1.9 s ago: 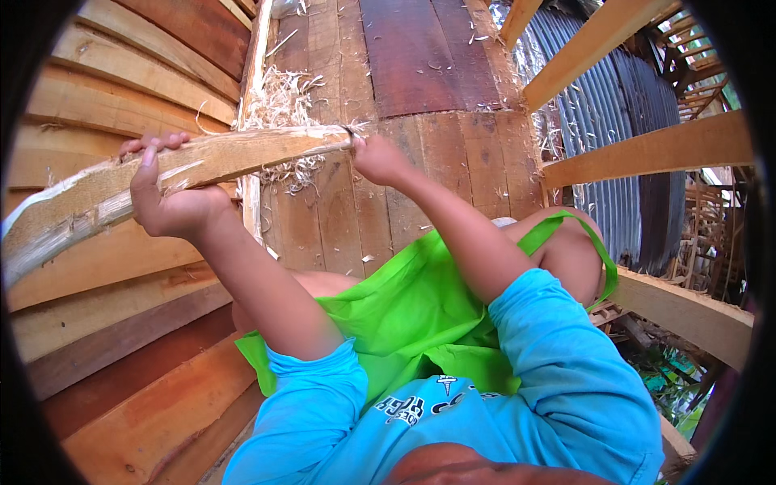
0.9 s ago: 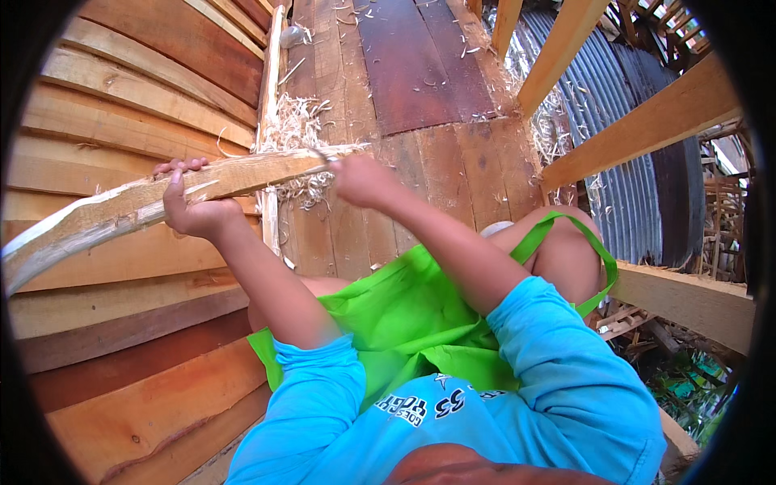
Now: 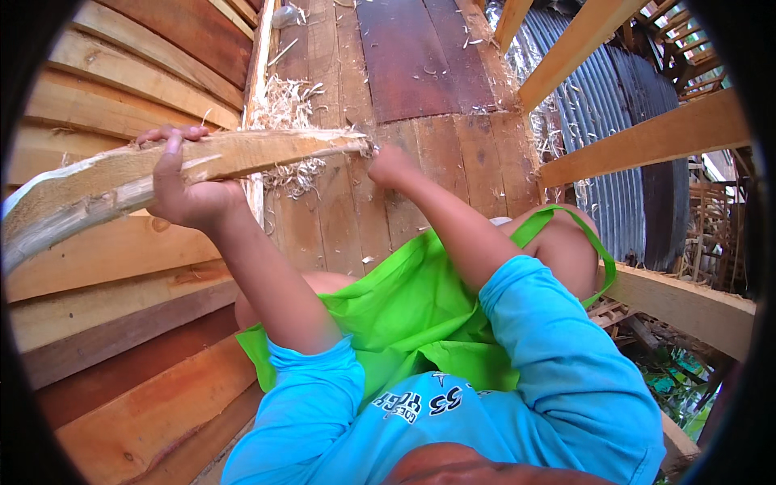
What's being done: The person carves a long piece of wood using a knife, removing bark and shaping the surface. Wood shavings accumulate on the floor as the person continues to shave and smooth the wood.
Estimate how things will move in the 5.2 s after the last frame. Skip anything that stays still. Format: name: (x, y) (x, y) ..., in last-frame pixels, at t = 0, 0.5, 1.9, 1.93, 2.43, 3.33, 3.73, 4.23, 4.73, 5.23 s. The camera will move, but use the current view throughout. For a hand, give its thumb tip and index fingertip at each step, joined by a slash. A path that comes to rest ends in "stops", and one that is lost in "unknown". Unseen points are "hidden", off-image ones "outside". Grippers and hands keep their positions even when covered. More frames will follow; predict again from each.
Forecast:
long pale piece of wood: (194, 161) (179, 184) (179, 210) (178, 211) (196, 209) (137, 286) (124, 303) stops
knife with dark handle: (370, 148) (341, 144) (360, 133) (360, 133) (396, 117) (285, 79) (199, 127) (219, 91) (221, 98) (211, 82)
left hand: (171, 150)/(154, 138) (160, 168)/(145, 157) (121, 226)/(110, 200) (122, 226)/(111, 200) (117, 247)/(108, 212) (93, 308)/(81, 283) (97, 313)/(81, 287) (97, 306)/(82, 282) (100, 300)/(85, 276) (99, 295)/(85, 273)
right hand: (365, 169)/(369, 168) (356, 164)/(364, 164) (364, 128)/(372, 143) (365, 128)/(373, 142) (403, 119)/(404, 131) (303, 80)/(321, 79) (251, 117)/(225, 107) (240, 100)/(241, 98) (225, 107)/(244, 84) (225, 89)/(231, 86)

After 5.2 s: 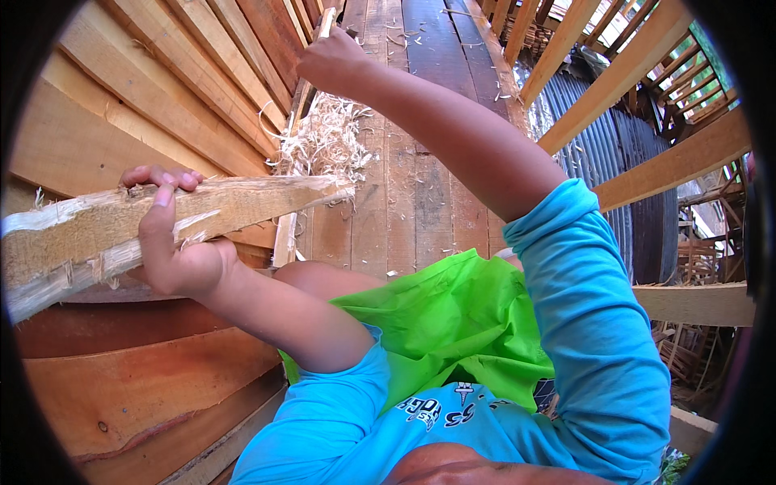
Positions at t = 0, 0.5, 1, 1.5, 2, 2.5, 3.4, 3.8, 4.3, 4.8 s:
long pale piece of wood: (186, 213) (184, 214) (199, 212) (200, 212) (202, 210) (198, 212) (197, 211) (202, 210) (199, 209) (201, 199)
knife with dark handle: (323, 61) (317, 67) (411, 138) (460, 154) stops
left hand: (161, 194)/(145, 168) (156, 198)/(143, 173) (149, 200)/(136, 184) (148, 197)/(134, 183) (145, 199)/(133, 183) (147, 202)/(136, 185) (152, 199)/(141, 171) (143, 212)/(136, 180) (157, 195)/(144, 171) (168, 188)/(157, 160)
right hand: (318, 75)/(321, 74) (339, 66)/(336, 64) (415, 157)/(417, 152) (404, 210)/(412, 155) (411, 205)/(400, 204) (420, 33)/(432, 31) (359, 173)/(351, 166) (383, 148)/(382, 144) (364, 164)/(363, 153) (347, 169)/(344, 163)

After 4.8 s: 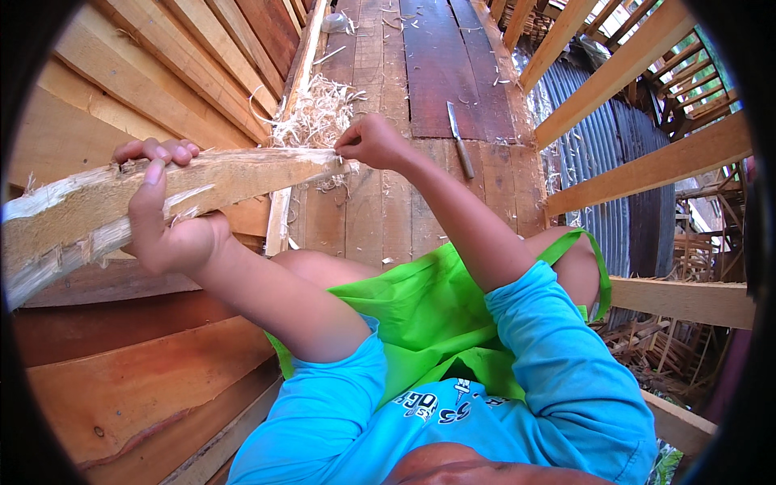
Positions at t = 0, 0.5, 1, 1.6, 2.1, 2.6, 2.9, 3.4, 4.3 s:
long pale piece of wood: (184, 186) (188, 191) (188, 187) (191, 187) (186, 188) (179, 194) (178, 189) (241, 110) (281, 105)
knife with dark handle: (458, 139) (458, 139) (458, 139) (458, 139) hidden hidden hidden (463, 134) (387, 140)
left hand: (150, 176)/(139, 146) (134, 196)/(124, 164) (140, 184)/(130, 156) (132, 197)/(121, 164) (131, 192)/(122, 158) (138, 191)/(127, 162) (145, 184)/(136, 154) (274, 89)/(257, 75) (281, 83)/(256, 68)
right hand: (341, 152)/(339, 147) (393, 122)/(391, 124) (352, 154)/(347, 144) (382, 121)/(382, 122) (426, 106)/(428, 111) (297, 96)/(277, 78) (342, 77)/(350, 76) (468, 153)/(468, 151) (377, 162)/(383, 170)

